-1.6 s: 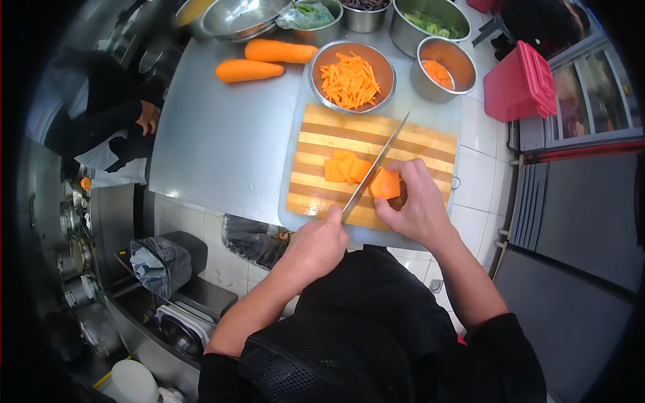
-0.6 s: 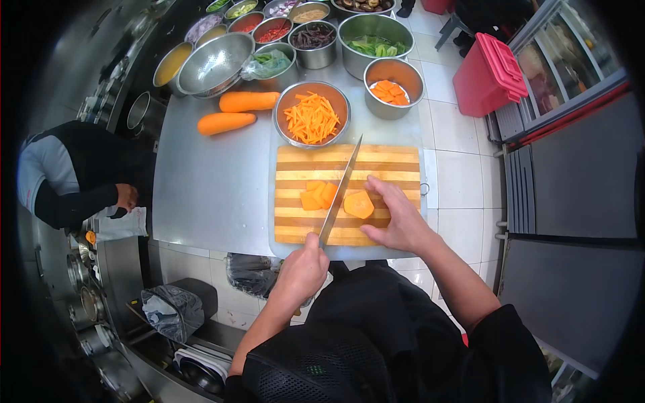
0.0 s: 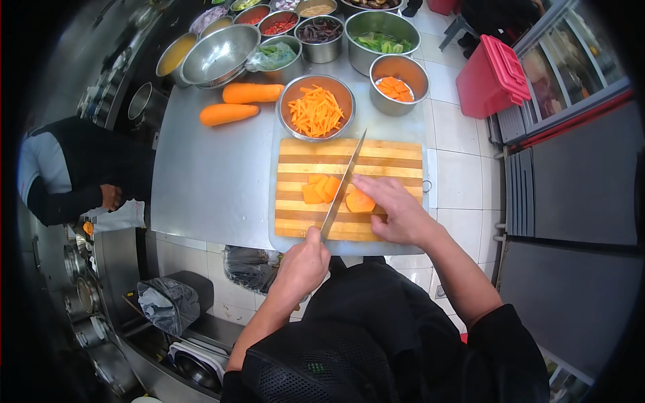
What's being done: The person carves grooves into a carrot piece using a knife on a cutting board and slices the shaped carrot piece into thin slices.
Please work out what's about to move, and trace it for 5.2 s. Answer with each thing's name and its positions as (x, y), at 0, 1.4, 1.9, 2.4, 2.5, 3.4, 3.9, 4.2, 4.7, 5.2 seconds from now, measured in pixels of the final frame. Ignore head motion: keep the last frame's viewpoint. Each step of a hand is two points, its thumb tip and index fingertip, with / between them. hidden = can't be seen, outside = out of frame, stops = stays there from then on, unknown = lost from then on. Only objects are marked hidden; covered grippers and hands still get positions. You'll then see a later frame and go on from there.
kitchen knife: (340, 194) hidden (346, 203) (345, 208) (344, 209) (354, 191) (339, 195) (340, 193) (341, 197) (344, 204)
right hand: (377, 216)/(358, 179) (363, 212)/(370, 182) (364, 212)/(367, 183) (363, 212)/(367, 183) (363, 211)/(367, 183) (363, 210)/(366, 183) (360, 212)/(369, 177) (368, 213)/(376, 176) (367, 210)/(371, 182) (365, 207)/(369, 184)

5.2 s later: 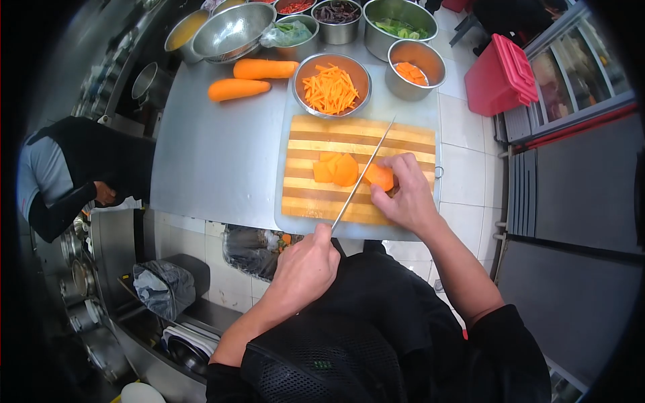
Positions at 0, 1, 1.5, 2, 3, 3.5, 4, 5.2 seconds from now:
left hand: (330, 249)/(321, 239) (325, 255)/(315, 249) (326, 257)/(316, 251) (328, 252)/(319, 250) (333, 230)/(323, 226) (334, 232)/(323, 225) (330, 244)/(320, 241) (337, 233)/(327, 230)
right hand: (378, 188)/(383, 164) (378, 187)/(382, 163) (378, 187)/(383, 164) (378, 186)/(383, 164) (389, 199)/(388, 158) (380, 200)/(388, 156) (379, 187)/(382, 164) (380, 185)/(382, 164)

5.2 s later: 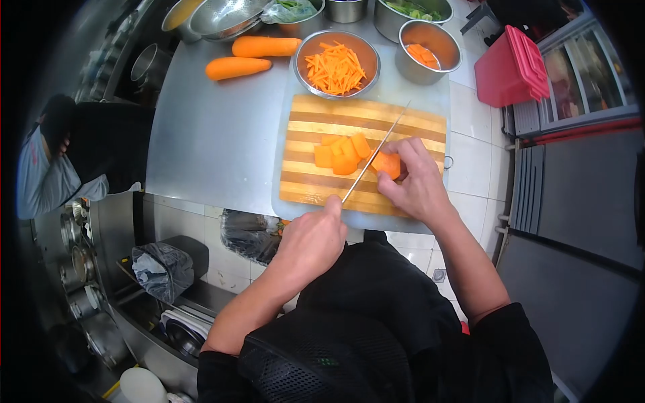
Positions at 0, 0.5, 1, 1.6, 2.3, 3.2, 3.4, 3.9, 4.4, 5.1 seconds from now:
kitchen knife: (370, 163) (372, 155) (361, 163) (363, 161) (365, 172) (363, 177) (362, 179) (368, 170) (372, 162) (364, 181)
left hand: (337, 223)/(327, 219) (340, 209)/(331, 202) (335, 213)/(326, 206) (335, 220)/(325, 214) (331, 239)/(321, 230) (329, 245)/(320, 240) (330, 246)/(319, 242) (337, 237)/(327, 231) (345, 220)/(335, 215) (332, 245)/(320, 241)

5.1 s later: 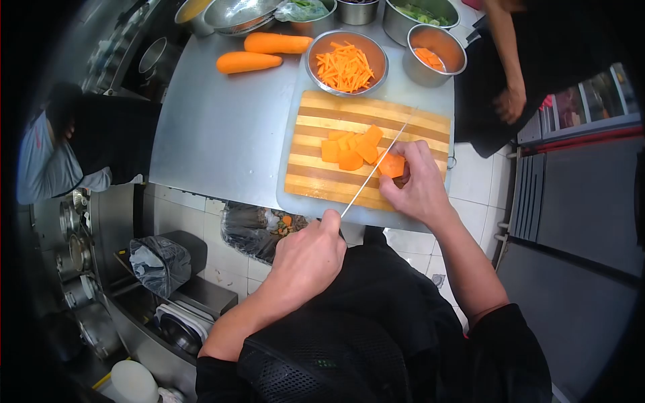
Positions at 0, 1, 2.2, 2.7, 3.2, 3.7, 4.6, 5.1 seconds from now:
kitchen knife: (370, 175) (376, 161) (366, 163) (365, 162) (366, 161) (367, 162) (384, 172) (383, 172)
faceted carrot chunk: (391, 165) (391, 164) (391, 165) (403, 163) stops
left hand: (336, 237)/(324, 232) (344, 217)/(335, 212) (339, 213)/(328, 204) (338, 214)/(328, 203) (339, 213)/(327, 206) (338, 214)/(327, 205) (346, 226)/(335, 220) (345, 228)/(334, 221)
right hand: (389, 176)/(396, 154) (389, 176)/(394, 152) (388, 185)/(398, 143) (391, 182)/(408, 136) (393, 186)/(423, 147) (402, 179)/(416, 150) (406, 168)/(411, 155) (407, 168)/(410, 154)

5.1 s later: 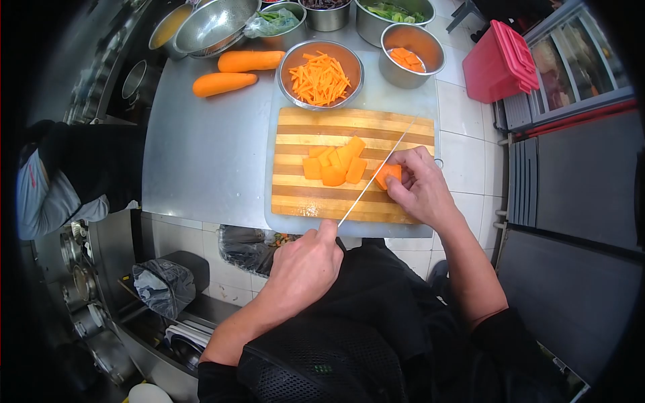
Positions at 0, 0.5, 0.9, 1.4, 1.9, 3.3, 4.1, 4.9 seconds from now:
kitchen knife: (367, 186) (367, 187) (371, 182) (377, 169) (380, 162) (362, 174) stops
left hand: (333, 246)/(322, 240) (333, 248)/(322, 242) (338, 242)/(328, 237) (346, 227)/(337, 222) (346, 217)/(339, 210) (333, 229)/(323, 224) stops
right hand: (391, 179)/(393, 164) (390, 178)/(393, 163) (389, 180)/(390, 163) (390, 178)/(390, 162) (390, 179)/(392, 161) (383, 190)/(394, 155) (400, 170)/(405, 149) (383, 191)/(391, 163)

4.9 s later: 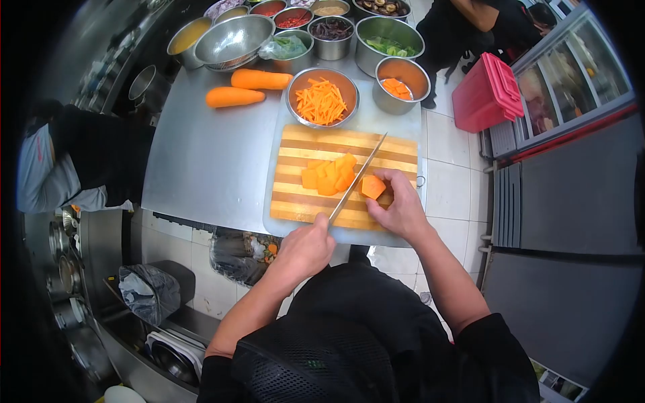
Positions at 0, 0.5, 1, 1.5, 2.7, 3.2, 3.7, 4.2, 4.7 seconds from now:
kitchen knife: (353, 186) (356, 186) (357, 190) (350, 183) (343, 196) (343, 194) (343, 195) (344, 195) (362, 190)
faceted carrot chunk: (373, 186) (373, 187) (373, 187) (373, 187) (378, 186) (380, 192) (384, 187) (387, 192) (385, 194)
left hand: (326, 236)/(317, 230) (327, 239)/(319, 234) (322, 244)/(314, 241) (317, 241)/(309, 238) (317, 245)/(309, 238) (319, 247)/(311, 240) (318, 246)/(309, 241) (321, 246)/(309, 239) (332, 242)/(325, 237)
right hand: (371, 200)/(379, 176) (369, 197)/(376, 177) (369, 196)/(376, 177) (364, 203)/(384, 175) (374, 199)/(380, 171) (376, 206)/(382, 174) (372, 203)/(379, 171) (388, 206)/(391, 178) (383, 205)/(391, 183)

